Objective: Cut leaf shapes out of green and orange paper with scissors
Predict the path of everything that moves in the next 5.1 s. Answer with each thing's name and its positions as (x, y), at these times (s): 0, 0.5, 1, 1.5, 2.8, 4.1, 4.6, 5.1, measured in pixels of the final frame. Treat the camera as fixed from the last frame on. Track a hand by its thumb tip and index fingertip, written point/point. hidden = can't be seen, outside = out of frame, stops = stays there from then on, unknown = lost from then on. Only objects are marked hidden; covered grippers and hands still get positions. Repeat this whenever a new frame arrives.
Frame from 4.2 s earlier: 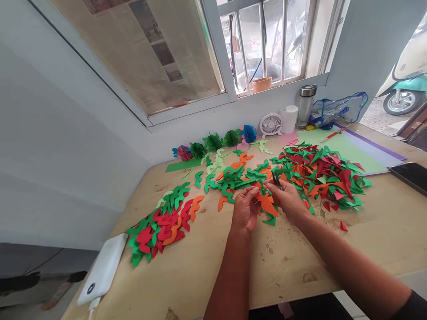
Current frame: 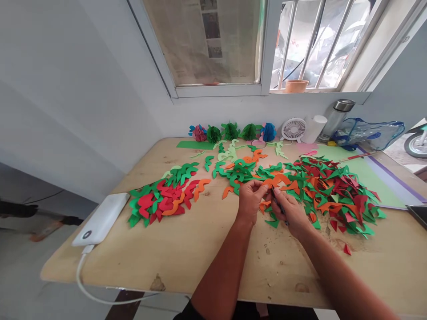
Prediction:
orange paper piece: (276, 181) (277, 182) (277, 182) (277, 182) (274, 179) (269, 174) (271, 174) (272, 174)

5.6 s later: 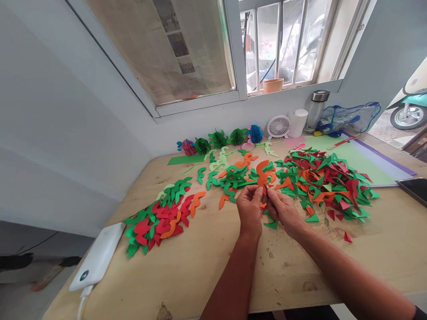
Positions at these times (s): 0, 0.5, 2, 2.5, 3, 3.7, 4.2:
small black scissors: (270, 197) (269, 197) (270, 198) (270, 198) (269, 198) (276, 190) (286, 182)
orange paper piece: (262, 175) (260, 176) (262, 178) (262, 178) (262, 178) (262, 179) (273, 183)
left hand: (263, 186)/(262, 192) (261, 187)/(260, 191) (263, 188)/(262, 193) (263, 186)/(261, 191) (263, 187)/(261, 191) (260, 186)/(259, 192) (277, 192)/(273, 200)
right hand: (267, 188)/(267, 205) (267, 189)/(267, 206) (266, 189)/(272, 206) (266, 189)/(271, 205) (267, 189)/(271, 206) (274, 183)/(271, 197) (276, 183)/(278, 191)

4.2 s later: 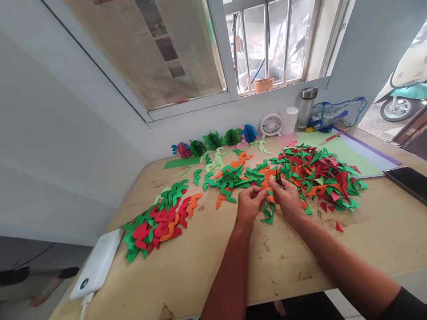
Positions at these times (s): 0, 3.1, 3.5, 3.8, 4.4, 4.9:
small black scissors: (278, 179) (282, 178) (271, 183) (272, 186) (273, 181) (270, 184)
orange paper piece: (267, 180) (198, 198) stops
green rectangular paper strip: hidden hidden (256, 181) (255, 182) (260, 194) (250, 187)
left hand: (270, 189)/(267, 196) (240, 193)/(243, 191) (251, 194)/(254, 194) (259, 194)/(261, 196) (257, 192)/(256, 193) (252, 190)/(247, 195)
right hand: (269, 180)/(271, 188) (272, 179)/(271, 185) (263, 184)/(263, 189) (262, 187)/(265, 193) (263, 186)/(269, 191) (260, 188)/(266, 194)

